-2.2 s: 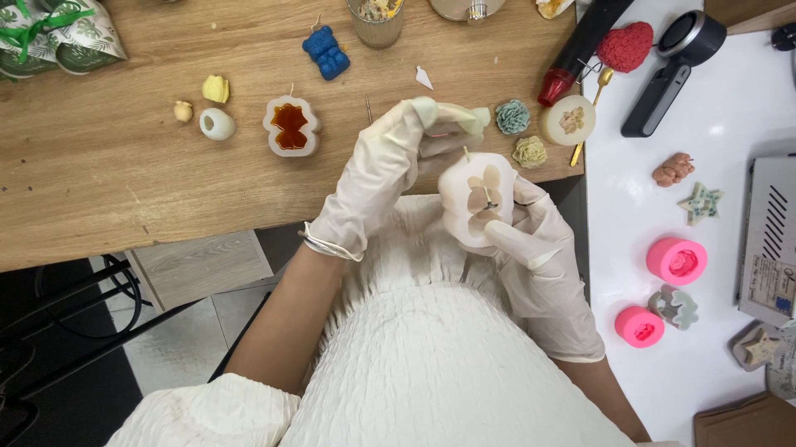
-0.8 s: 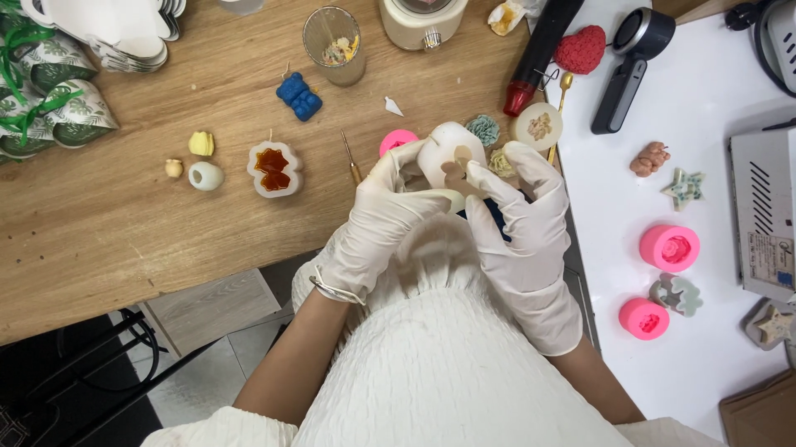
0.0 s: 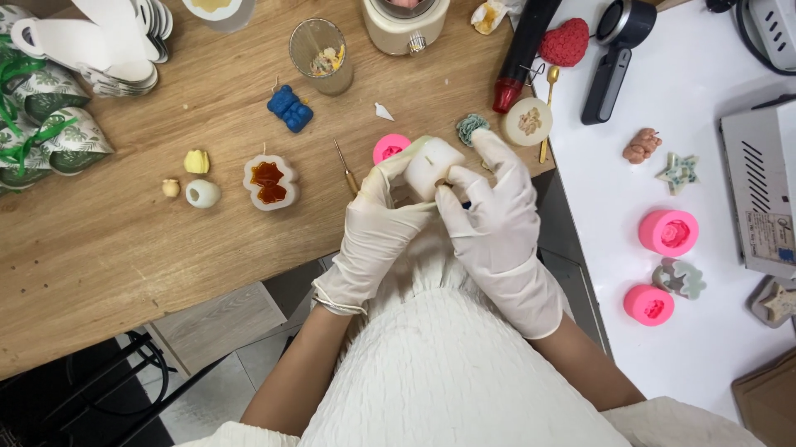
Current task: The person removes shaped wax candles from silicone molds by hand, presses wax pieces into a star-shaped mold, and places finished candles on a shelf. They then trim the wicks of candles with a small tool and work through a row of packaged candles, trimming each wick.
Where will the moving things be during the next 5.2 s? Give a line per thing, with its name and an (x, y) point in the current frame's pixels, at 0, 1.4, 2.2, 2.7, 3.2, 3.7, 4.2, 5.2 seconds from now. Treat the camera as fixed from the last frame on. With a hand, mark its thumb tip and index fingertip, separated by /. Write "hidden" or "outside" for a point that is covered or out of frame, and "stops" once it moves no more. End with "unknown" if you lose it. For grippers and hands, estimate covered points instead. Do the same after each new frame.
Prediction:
left hand: (443, 204)/(418, 150) (407, 234)/(405, 179) outside outside unknown
right hand: (444, 192)/(454, 170) (512, 344)/(522, 317) outside outside outside outside outside outside

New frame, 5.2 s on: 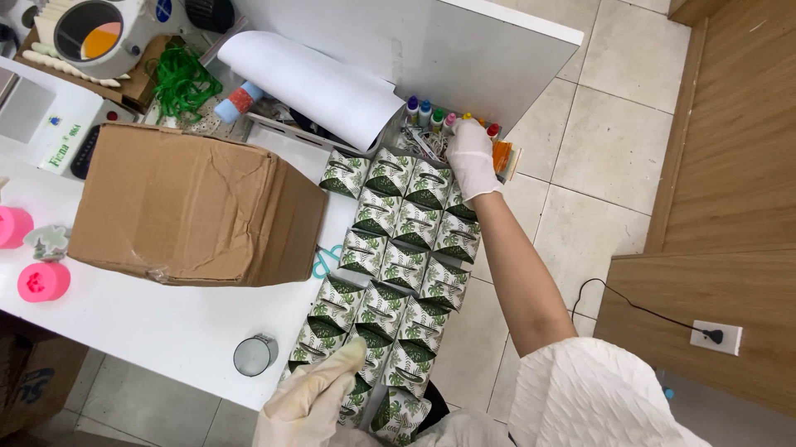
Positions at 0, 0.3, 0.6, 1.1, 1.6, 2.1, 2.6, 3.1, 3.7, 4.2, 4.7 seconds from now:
white candle wick: hidden hidden hidden (455, 120) (434, 107) (421, 113) (439, 292) (362, 316) (294, 356) (357, 323) (362, 323)
tangled bunch of wicks: (435, 143) (429, 147) (438, 151) (462, 146) (448, 142) (449, 147) (458, 177) (458, 177) (461, 158) (463, 146) (483, 124)
left hand: (345, 381)/(353, 361) (371, 366)/(381, 334) (377, 355)/(385, 329) (410, 182)/(413, 169) (430, 120)/(416, 110) (410, 128)/(412, 136) (424, 320)/(432, 323) (340, 354)/(352, 344) (286, 380)/(295, 371) (330, 364)/(344, 355) (335, 364)/(347, 357)
right hand: (456, 133)/(453, 132) (439, 152)/(426, 142) (445, 157)/(445, 151) (465, 124)/(466, 124) (449, 117)/(447, 115) (444, 142)/(442, 118) (464, 250)/(444, 256) (494, 173)/(480, 168) (452, 156)/(449, 154) (467, 128)/(466, 130) (502, 110)/(490, 111)

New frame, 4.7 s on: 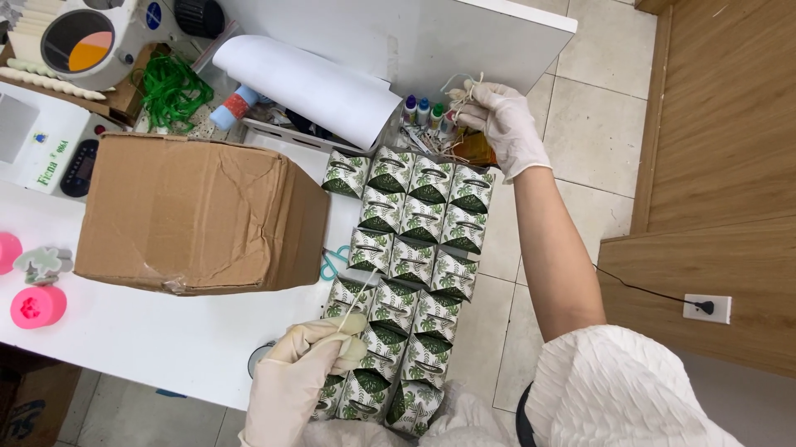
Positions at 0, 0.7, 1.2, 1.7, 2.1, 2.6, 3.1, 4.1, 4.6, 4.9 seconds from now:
white candle wick: (357, 299) (357, 299) (359, 299) (362, 302) (361, 306) (362, 303) (360, 305) (372, 307) stops
tangled bunch of wicks: (460, 97) (464, 101) (466, 106) (456, 142) (451, 143) (445, 145) (445, 128) (436, 148) stops
left hand: (334, 340)/(345, 333) (336, 337)/(344, 333) (338, 337)/(348, 330) (341, 339)/(352, 331) (341, 339)/(351, 335) (338, 340)/(349, 333) (342, 338)/(355, 328) (350, 339)/(363, 330) (345, 344)/(354, 340) (344, 343)/(355, 334)
right hand: (477, 82)/(466, 85) (482, 85)/(469, 80) (483, 86)/(473, 84) (483, 126)/(471, 111) (436, 151)/(436, 147) (442, 147)/(443, 144) (463, 103)/(459, 106) (451, 146)/(460, 145) (451, 152)/(456, 156) (450, 151)/(449, 146)

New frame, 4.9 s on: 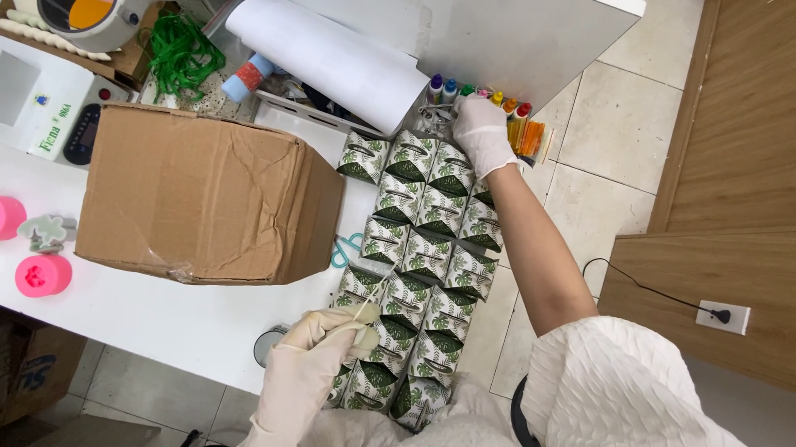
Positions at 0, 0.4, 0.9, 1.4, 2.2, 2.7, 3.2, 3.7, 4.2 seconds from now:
right hand: (458, 118)/(457, 112) (478, 121)/(473, 116) (457, 125)/(443, 117) (457, 115)/(458, 113) (449, 113)/(454, 112) (460, 90)/(467, 87) (455, 115)/(459, 114) (448, 126)/(450, 119) (447, 115)/(447, 114)

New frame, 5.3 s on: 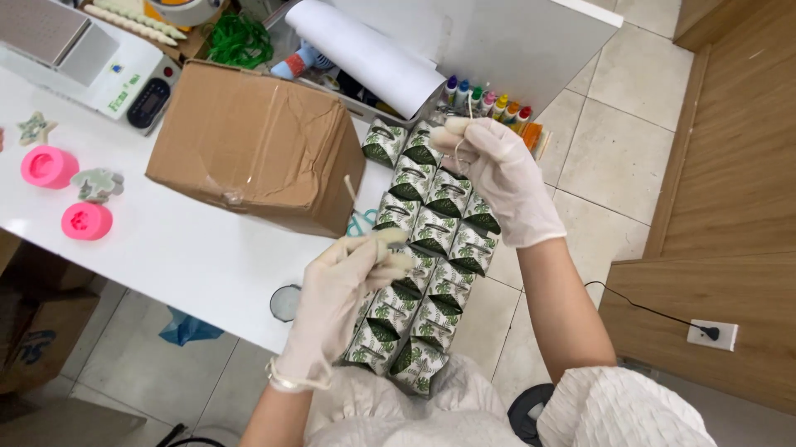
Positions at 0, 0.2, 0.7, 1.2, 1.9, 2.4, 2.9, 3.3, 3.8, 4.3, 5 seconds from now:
white candle wick: (356, 211) (397, 250) (425, 272) (396, 214) (408, 207) (415, 206) (420, 203) (411, 200) (408, 175) (396, 200) (397, 194)
white candle wick: (463, 139) (417, 242) (432, 266) (406, 217) (416, 210) (422, 209) (426, 206) (418, 203) (392, 185) (398, 203) (398, 197)
tangled bunch of wicks: (465, 124) (465, 124) (465, 124) (465, 124) (460, 106) (483, 89) (493, 73) (490, 72) (494, 68) (484, 74) (484, 74)
left hand: (374, 244)/(389, 238) (391, 244)/(419, 244) (417, 295)/(429, 295) (393, 237)/(405, 242) (403, 224)/(410, 228) (410, 223)/(422, 229) (415, 223)/(426, 228) (413, 221)/(423, 227) (415, 197)/(426, 196) (401, 223)/(412, 225) (402, 217)/(417, 220)
right hand: (472, 126)/(455, 125) (435, 215)/(416, 215) (457, 241)/(440, 240) (506, 86)/(500, 75) (459, 126)/(452, 109) (491, 77)/(492, 69) (499, 81)/(504, 51) (495, 93)/(495, 56) (510, 72)/(516, 51) (476, 85)/(469, 78) (492, 119)/(502, 110)

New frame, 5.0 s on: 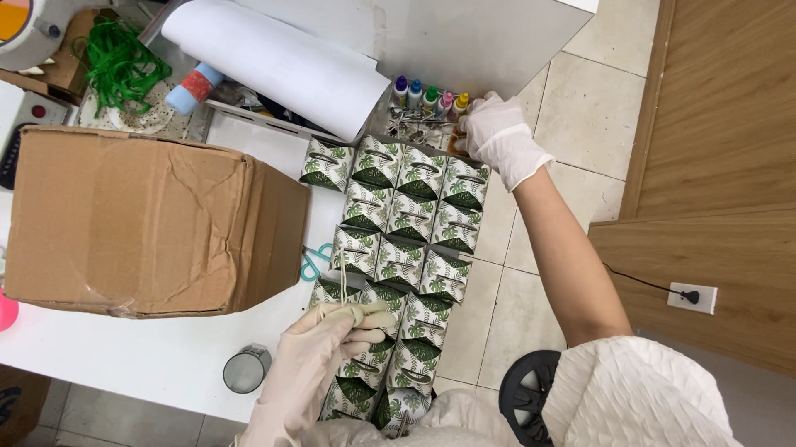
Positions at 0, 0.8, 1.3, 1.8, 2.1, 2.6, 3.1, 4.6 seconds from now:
tangled bunch of wicks: (445, 134) (434, 120) (445, 116) (456, 117) (442, 124) (433, 122) (433, 123) (441, 128)
left hand: (349, 312)/(371, 307) (336, 316)/(355, 312) (340, 315)/(361, 315) (339, 318)/(360, 315) (341, 316)/(362, 314) (344, 315)/(365, 314) (339, 315)/(358, 313) (345, 314)/(365, 318)
right hand: (460, 143)/(471, 130) (444, 123)/(450, 114) (449, 102)/(445, 114) (463, 114)/(474, 116) (449, 116)/(460, 102) (445, 130)/(450, 123) (447, 122)/(452, 117) (459, 134)/(450, 132)

